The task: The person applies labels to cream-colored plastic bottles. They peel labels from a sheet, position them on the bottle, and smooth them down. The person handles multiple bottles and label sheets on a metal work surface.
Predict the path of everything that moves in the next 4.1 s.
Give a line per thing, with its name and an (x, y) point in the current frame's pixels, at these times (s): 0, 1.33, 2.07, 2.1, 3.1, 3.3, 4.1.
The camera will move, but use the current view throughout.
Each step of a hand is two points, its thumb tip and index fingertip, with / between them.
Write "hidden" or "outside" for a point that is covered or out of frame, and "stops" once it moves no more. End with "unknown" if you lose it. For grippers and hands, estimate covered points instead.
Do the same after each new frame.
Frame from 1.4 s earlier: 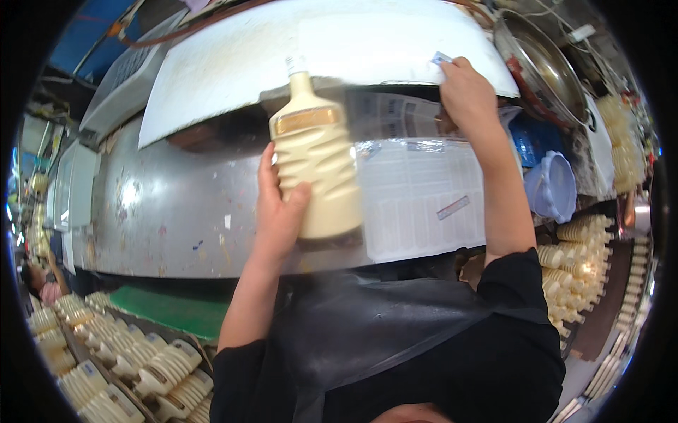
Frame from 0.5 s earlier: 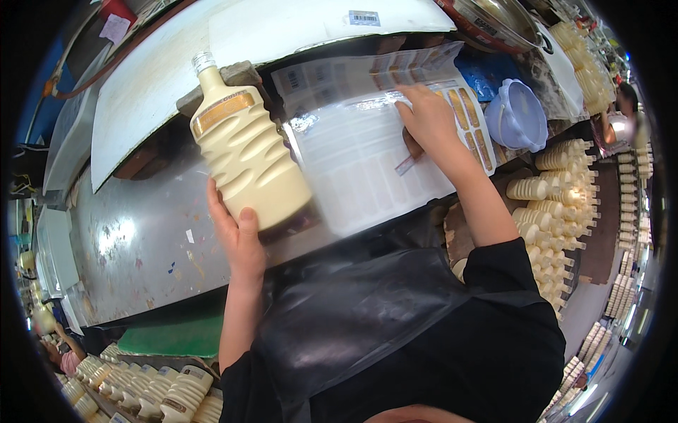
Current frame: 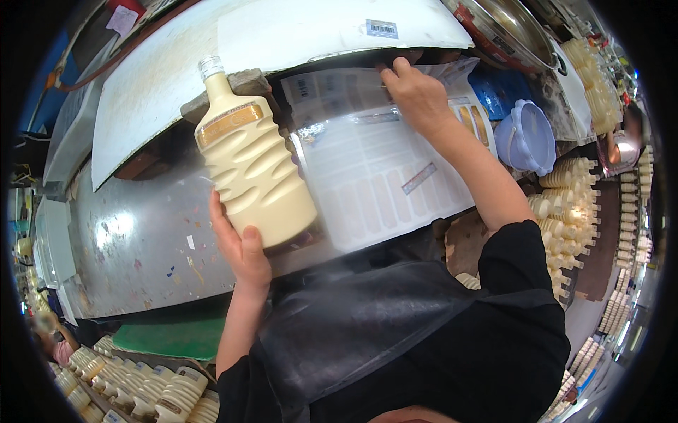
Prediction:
cream ribbed bottle: (252, 164) (247, 175) (250, 167) (251, 165) (265, 158) stops
brown scraper tool: hidden (360, 265) (339, 247) (340, 245) (302, 74) (224, 14) (349, 52)
strip label with gold emblem: hidden (253, 243) (263, 227) (264, 225) (265, 231) (265, 231) hidden
stack of blue barcode label sheets: hidden hidden hidden hidden (62, 120) (62, 120) (77, 117)
left hand: (250, 226)/(213, 189) (240, 224)/(224, 191) (256, 209)/(232, 185) (256, 208)/(233, 185) (88, 187)/(89, 172) (48, 148)/(56, 145) (94, 133)/(96, 127)
right hand: (399, 83)/(388, 72) (303, 212)/(293, 206) (300, 195)/(315, 205) (302, 194)/(316, 204) (229, 26)/(236, 42) (167, 2)/(178, 13) (304, 24)/(305, 39)

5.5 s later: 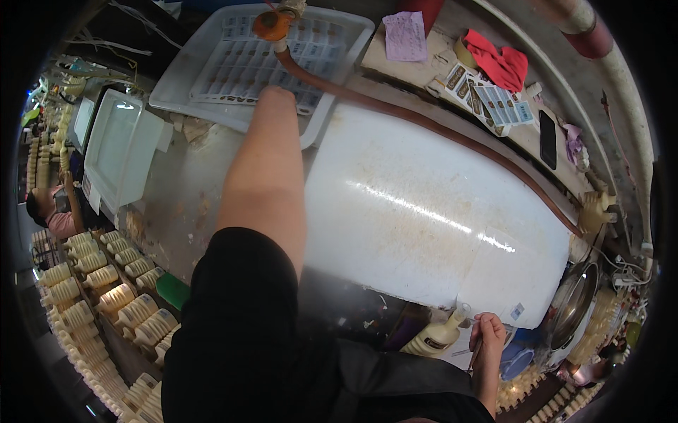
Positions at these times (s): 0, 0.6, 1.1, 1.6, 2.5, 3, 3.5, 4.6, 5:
brown scraper tool: (475, 354) (471, 348) (470, 349) (469, 354) (463, 351) (451, 352) (451, 336) (492, 254) (454, 277)
stack of blue barcode label sheets: (270, 63) (268, 65) (272, 64) (268, 60) (209, 70) (159, 107) (249, 171) (397, 239) (383, 240)
full gold and blue label sheet: hidden hidden hidden hidden hidden hidden hidden (383, 187) (365, 215)
left hand: (282, 118)/(282, 110) (284, 103)/(279, 92) (277, 103)/(270, 90) (260, 83)/(250, 74) (157, 83)/(150, 86) (73, 149)/(79, 142) (147, 193)/(146, 169) (321, 295)/(321, 277) (305, 274)/(303, 256)
right hand: (487, 313)/(477, 318) (482, 309)/(474, 313) (482, 311)/(474, 315) (481, 316)/(471, 320) (472, 317)/(464, 322) (456, 317)/(446, 320) (450, 296)/(433, 291) (489, 235)/(483, 220) (449, 242)/(463, 217)

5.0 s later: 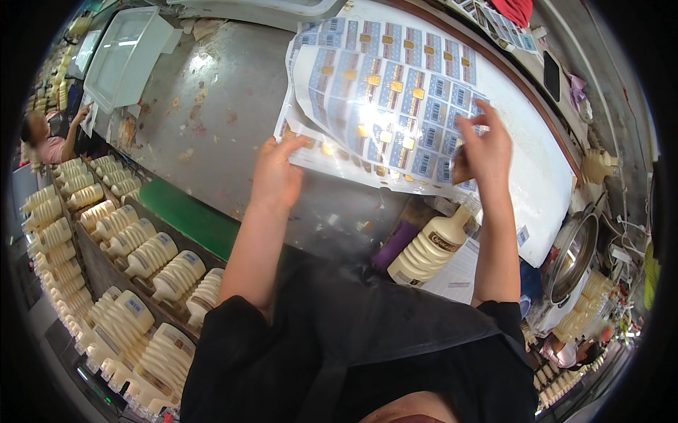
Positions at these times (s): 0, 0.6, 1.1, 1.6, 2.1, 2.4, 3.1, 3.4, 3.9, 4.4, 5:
brown scraper tool: (461, 166) (346, 176) (434, 140) (490, 128) (573, 114) (626, 111) (510, 166) (504, 195) (492, 236) (567, 292) hidden
small barcode label: (522, 236) (522, 236) (522, 236) (522, 236) (522, 236) (522, 236) (522, 236) (522, 236) hidden hidden (514, 225)
stack of blue barcode label sheets: (387, 114) (391, 109) (407, 100) (435, 118) (447, 65) (481, 45) (416, 75) (224, 72) (394, 97) (577, 245) (422, 161)
full gold and blue label sheet: (371, 63) (370, 46) (352, 100) (352, 100) (383, 154) (392, 137) (466, 113) stops
white backing paper sheet: (528, 196) (528, 196) (528, 196) (528, 196) (528, 196) (528, 196) (528, 196) (508, 202) (519, 196) (576, 253) (518, 187)
left hand: (300, 136)/(300, 121) (310, 141)/(310, 117) (310, 157)/(275, 118) (360, 130)/(361, 90) (339, 149)/(328, 102) (255, 101)/(313, 71) (232, 26)/(291, 12) (141, 9)/outside unknown
right hand: (456, 123)/(469, 104) (312, 128)/(329, 119) (413, 93)/(412, 108) (405, 97)/(400, 81) (527, 8)/(532, 5) unknown

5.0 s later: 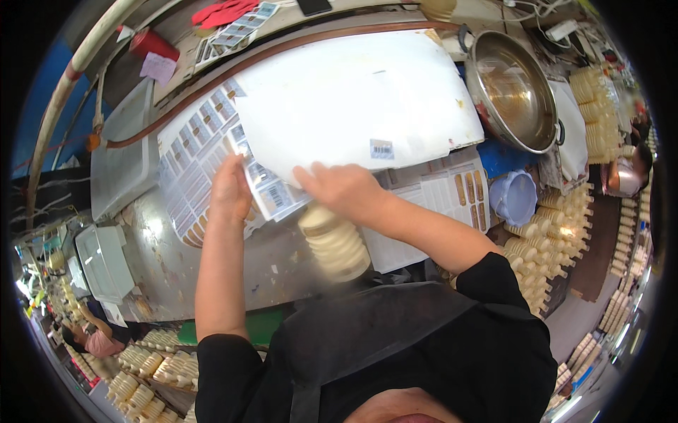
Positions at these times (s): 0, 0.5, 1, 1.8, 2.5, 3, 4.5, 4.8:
brown scraper tool: hidden hidden (401, 221) (402, 181) (436, 162) (456, 162) (311, 149) (361, 222)
small barcode label: (381, 149) (362, 155) (363, 161) (377, 143) (397, 137) (419, 134) hidden hidden
stack of blue barcode label sheets: (270, 188) (284, 208) (315, 161) (325, 146) (352, 148) (383, 127) (390, 125) (390, 125)
full gold and blue label sheet: (201, 159) (201, 159) (201, 159) (201, 159) (201, 159) (201, 159) (216, 191) (218, 182)
white backing paper sheet: (344, 122) (312, 136) (328, 136) (331, 128) (351, 130) (382, 118) (389, 119) (389, 119)
left hand: (239, 155)/(252, 142) (220, 147)/(252, 137) (251, 165)/(250, 151) (256, 175)/(252, 146) (275, 162)/(267, 128) (313, 148)/(306, 127) (196, 250)/(194, 238) (195, 236)/(191, 226)
right hand: (325, 182)/(306, 166) (305, 195)/(278, 184) (387, 178)/(379, 192) (394, 143)/(392, 154) (434, 128)/(429, 127) (453, 137)/(452, 136) (249, 134)/(248, 126) (307, 210)/(295, 197)

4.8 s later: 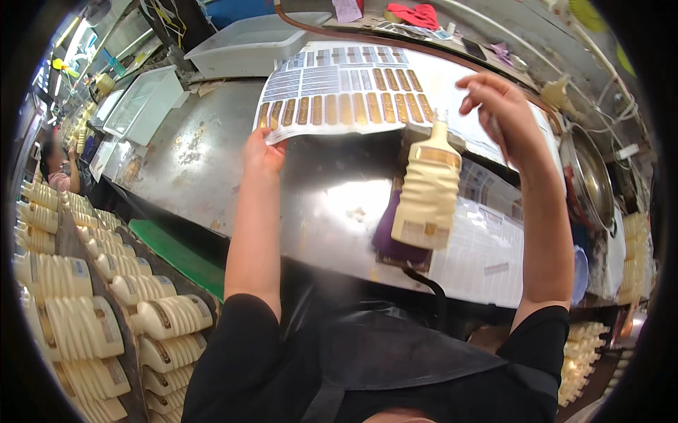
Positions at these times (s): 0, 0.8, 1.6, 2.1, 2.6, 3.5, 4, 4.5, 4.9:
brown scraper tool: (500, 137) (437, 266) (494, 312) (482, 309) (494, 320) (467, 325) (414, 196) hidden hidden
full gold and blue label sheet: (344, 90) (337, 91) (330, 91) (328, 85) (332, 85) (343, 90) (330, 88) (284, 113) (295, 161)
left hand: (266, 125)/(269, 118) (272, 130)/(273, 122) (242, 132)/(245, 123) (231, 123)/(235, 115) (239, 115)/(242, 106) (270, 120)/(271, 114) (271, 116)/(269, 105) (216, 153)/(210, 145) (222, 200)/(222, 184)
right hand: (472, 87)/(457, 84) (405, 219)/(400, 210) (504, 271)/(499, 264) (485, 269)/(483, 260) (504, 283)/(500, 275) (457, 280)/(451, 271) (391, 155)/(390, 135) (348, 143)/(345, 143) (323, 223)/(324, 224)

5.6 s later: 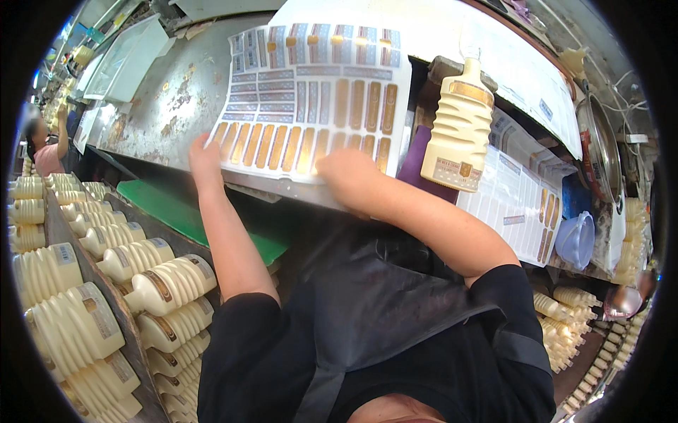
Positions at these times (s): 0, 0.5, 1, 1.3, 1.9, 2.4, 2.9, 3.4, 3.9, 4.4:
brown scraper tool: hidden hidden (442, 253) (487, 262) (493, 257) (497, 253) (497, 288) (524, 319) (553, 356) hidden
mostly used label sheet: (511, 196) (511, 196) (511, 196) (511, 196) (511, 196) (523, 199) (534, 193) (533, 212) (557, 247) (340, 90)
left hand: (214, 142)/(206, 134) (309, 91)/(318, 73) (303, 98)/(312, 78) (335, 91)/(347, 74) (465, 169)/(481, 163) (492, 230)/(489, 208) (499, 184)/(497, 170) (497, 197)/(497, 176) (506, 234)/(532, 186) (226, 92)/(230, 49)
right hand: (338, 178)/(333, 177) (340, 181)/(335, 178) (411, 206)/(409, 183) (487, 222)/(489, 210) (448, 242)/(452, 241) (500, 220)/(497, 219) (511, 248)/(491, 252) (554, 264)/(553, 256) (591, 334)/(595, 313) (474, 142)/(472, 118)

